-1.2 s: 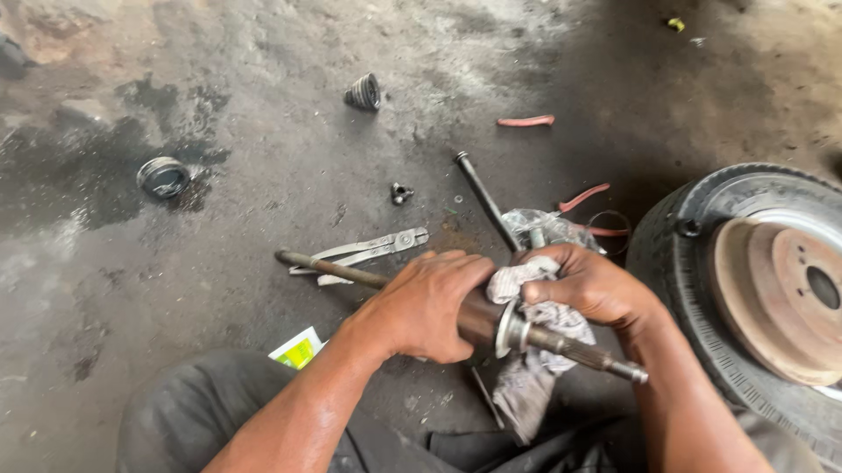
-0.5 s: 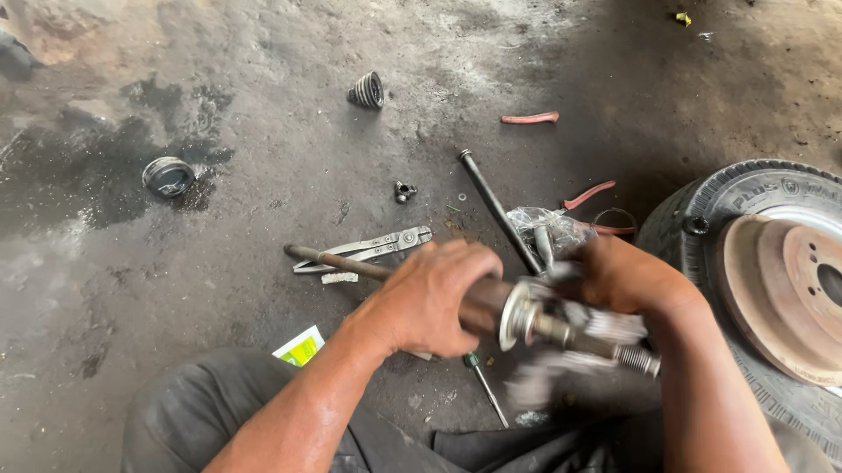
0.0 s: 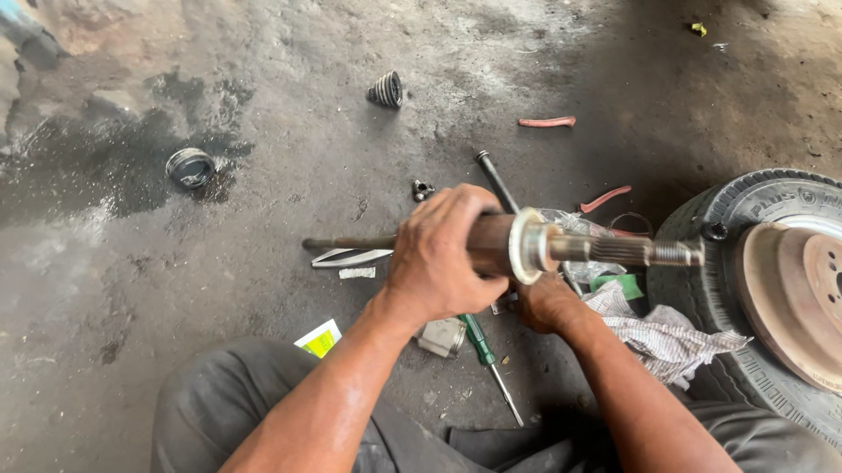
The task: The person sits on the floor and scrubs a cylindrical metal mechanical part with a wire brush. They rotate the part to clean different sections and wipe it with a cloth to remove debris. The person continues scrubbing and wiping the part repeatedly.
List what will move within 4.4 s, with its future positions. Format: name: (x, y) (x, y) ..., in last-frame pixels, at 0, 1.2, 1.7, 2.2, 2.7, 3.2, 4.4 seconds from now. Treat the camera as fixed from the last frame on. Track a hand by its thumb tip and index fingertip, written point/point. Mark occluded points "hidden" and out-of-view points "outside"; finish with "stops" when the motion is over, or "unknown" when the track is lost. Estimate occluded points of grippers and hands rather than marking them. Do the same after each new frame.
metal axle shaft with cylindrical housing: (474, 246) (481, 242) (475, 237) (401, 263) (386, 256) (382, 256) (392, 255)
small wire brush: hidden (546, 270) (535, 262) (525, 255) (481, 269) (481, 260) (492, 245)
left hand: (510, 266)/(498, 206) (498, 262)/(499, 206) (501, 260)/(510, 200) (445, 295)/(460, 246) (450, 288)/(451, 241) (442, 289)/(454, 244) (458, 278)/(460, 239)
right hand: (518, 300)/(503, 271) (561, 278)/(551, 268) (585, 242)/(578, 230) (529, 258)/(532, 246) (480, 271)/(485, 261) (480, 268)/(485, 261) (488, 245)/(493, 244)

